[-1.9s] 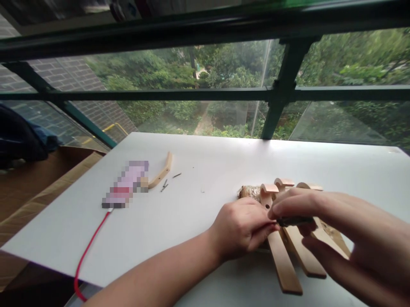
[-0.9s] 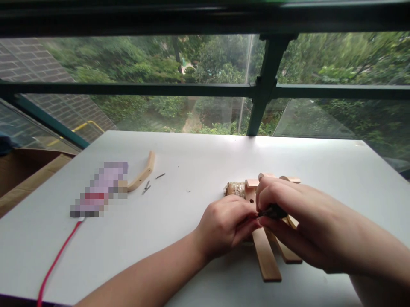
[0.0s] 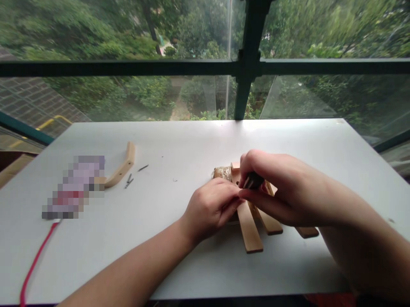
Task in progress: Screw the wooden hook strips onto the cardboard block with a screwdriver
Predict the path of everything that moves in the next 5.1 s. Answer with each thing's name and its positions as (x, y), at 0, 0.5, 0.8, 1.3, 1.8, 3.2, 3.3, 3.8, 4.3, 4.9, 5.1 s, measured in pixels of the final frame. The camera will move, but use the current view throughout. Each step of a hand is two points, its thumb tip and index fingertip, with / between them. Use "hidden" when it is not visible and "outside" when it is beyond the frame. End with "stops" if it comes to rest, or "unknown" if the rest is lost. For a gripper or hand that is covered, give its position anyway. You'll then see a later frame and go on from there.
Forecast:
black-handled screwdriver: (252, 182) (252, 182) (256, 184) (255, 183) (256, 184) (261, 193) (257, 190) (254, 185) stops
right hand: (246, 193)/(247, 186) (252, 198)/(239, 182) (259, 197)/(246, 191) (253, 196)/(248, 188) (251, 200)/(249, 188) (267, 205)/(236, 194) (267, 203)/(242, 200) (243, 201)/(246, 192) (241, 200)/(248, 192) (254, 198)/(248, 193) (249, 196)/(247, 191)

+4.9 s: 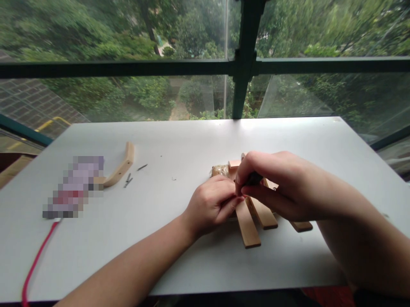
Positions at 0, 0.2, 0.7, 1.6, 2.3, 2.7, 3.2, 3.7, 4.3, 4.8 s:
left hand: (243, 199)/(244, 200) (242, 198)/(244, 198) (241, 197)/(244, 197) (241, 201)/(243, 195) (240, 197)/(244, 197) (239, 199)/(243, 196) (234, 204)/(241, 198) (242, 200)/(239, 197) stops
right hand: (249, 193)/(243, 188) (244, 191)/(242, 186) (243, 196)/(236, 179) (241, 195)/(242, 185) (257, 194)/(238, 188) (246, 190)/(241, 185) (244, 192)/(240, 187) (243, 192)/(241, 187) (249, 195)/(238, 190) (239, 191)/(240, 185)

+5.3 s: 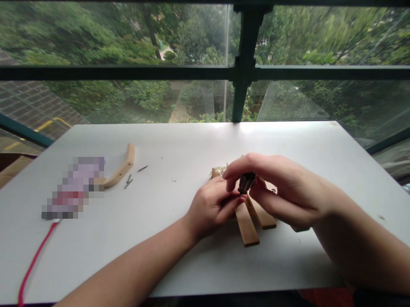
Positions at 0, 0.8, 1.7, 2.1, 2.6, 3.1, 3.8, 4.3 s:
right hand: (253, 196)/(231, 181) (244, 193)/(240, 186) (241, 195)/(240, 188) (242, 194)/(239, 188) (251, 193)/(230, 184) (235, 193)/(240, 185) (243, 194)/(239, 190) (239, 193)/(242, 185)

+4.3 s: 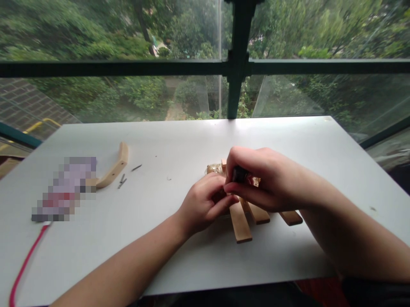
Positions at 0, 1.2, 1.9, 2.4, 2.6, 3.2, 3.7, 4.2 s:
black-handled screwdriver: (239, 175) (239, 176) (243, 178) (241, 183) (237, 182) (244, 175) stops
right hand: (232, 189)/(234, 181) (226, 190)/(236, 183) (236, 193)/(236, 184) (235, 199)/(235, 189) (245, 201)/(222, 184) (238, 191)/(236, 186) (237, 188)/(238, 182) (241, 192)/(231, 178)

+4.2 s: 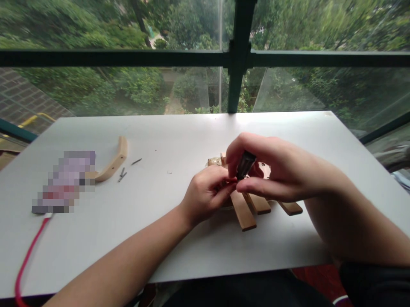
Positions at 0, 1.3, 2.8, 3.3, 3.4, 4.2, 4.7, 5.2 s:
black-handled screwdriver: (245, 165) (271, 152) (262, 148) (255, 153) (252, 155) (248, 160) stops
curved wooden hook strip: (236, 194) (232, 192) (222, 185) (231, 191) (232, 192) stops
small dark screw: hidden (230, 187) (223, 181) (231, 186) (232, 187) (235, 186) stops
left hand: (236, 185)/(237, 185) (227, 190)/(236, 183) (218, 182)/(221, 178) (227, 188)/(230, 185) (229, 188)/(232, 186) (233, 190)/(234, 185) stops
right hand: (243, 182)/(233, 169) (261, 154)/(259, 154) (255, 149)/(251, 152) (248, 158)/(245, 157) (246, 164)/(243, 159) (251, 173)/(239, 162) (252, 172)/(244, 160) (251, 172)/(240, 160)

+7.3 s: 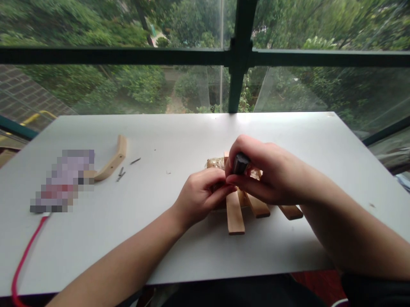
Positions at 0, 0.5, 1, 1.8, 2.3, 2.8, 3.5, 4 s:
black-handled screwdriver: (240, 165) (240, 174) (237, 166) (236, 172) (233, 170) stops
left hand: (231, 186)/(231, 186) (228, 186)/(233, 188) (229, 188)/(232, 189) (227, 188)/(231, 193) (229, 187)/(233, 191) (230, 188)/(234, 191) (232, 186)/(228, 193) (229, 186)/(232, 192)
right hand: (234, 180)/(234, 169) (246, 180)/(225, 178) (227, 176)/(232, 173) (231, 187)/(229, 180) (231, 185)/(223, 173) (232, 184)/(230, 175) (241, 185)/(222, 175) (230, 184)/(230, 175)

